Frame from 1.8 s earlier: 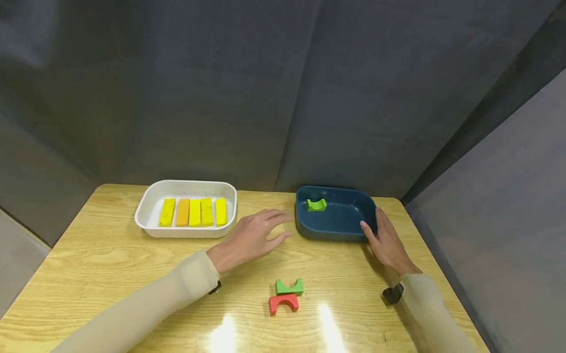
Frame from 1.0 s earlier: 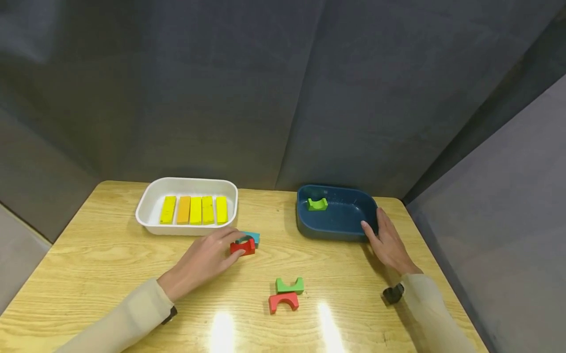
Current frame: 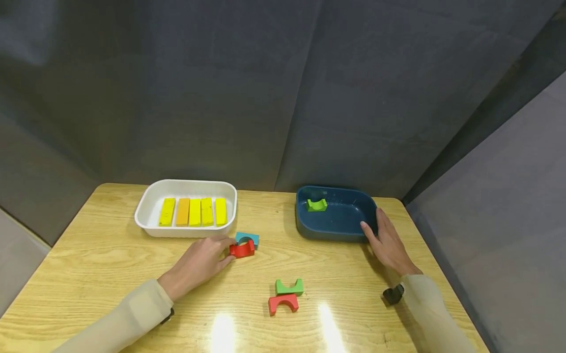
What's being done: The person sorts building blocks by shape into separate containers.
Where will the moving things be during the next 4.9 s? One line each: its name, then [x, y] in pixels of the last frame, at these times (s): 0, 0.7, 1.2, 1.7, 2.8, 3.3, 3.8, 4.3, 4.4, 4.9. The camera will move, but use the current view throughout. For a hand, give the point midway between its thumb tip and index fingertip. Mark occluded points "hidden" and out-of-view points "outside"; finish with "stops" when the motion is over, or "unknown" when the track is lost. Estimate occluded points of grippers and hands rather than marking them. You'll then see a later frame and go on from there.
red arch block: [241, 250] [242, 251] [242, 251] [243, 252] [255, 239] [281, 229] [310, 218] [323, 214] stops
left hand: [244, 249] [245, 252] [245, 253] [245, 253] [258, 236] [283, 225] [310, 215] [323, 209] stops

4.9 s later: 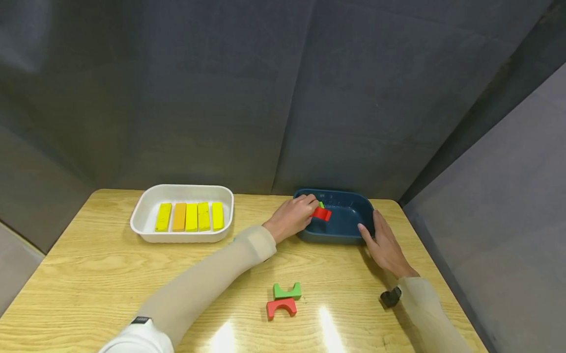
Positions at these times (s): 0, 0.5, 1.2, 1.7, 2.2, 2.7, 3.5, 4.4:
left hand: [323, 210] [324, 207] [324, 209] [328, 211] [314, 218] [281, 225] [257, 241] [253, 239]

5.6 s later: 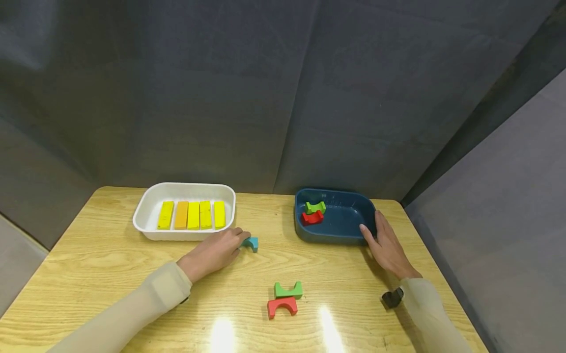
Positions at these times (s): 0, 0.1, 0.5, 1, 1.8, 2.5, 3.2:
blue arch block: [250, 242] [250, 242] [251, 244] [255, 243] [297, 224] [340, 205] [355, 201]
left hand: [254, 241] [254, 241] [255, 241] [257, 238] [296, 222] [340, 205] [355, 198]

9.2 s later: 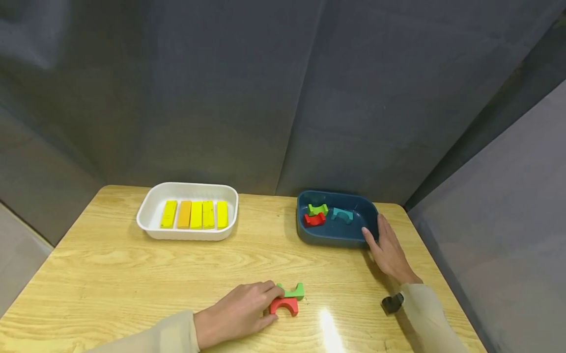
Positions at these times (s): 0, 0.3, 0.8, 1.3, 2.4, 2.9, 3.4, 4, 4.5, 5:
coral red arch block: [284, 304] [283, 305] [282, 307] [279, 307] [278, 291] [296, 260] [324, 226] [344, 213] [350, 214] [348, 221]
left hand: [288, 305] [287, 306] [286, 306] [283, 306] [284, 290] [300, 260] [326, 228] [347, 213] [350, 214] [349, 220]

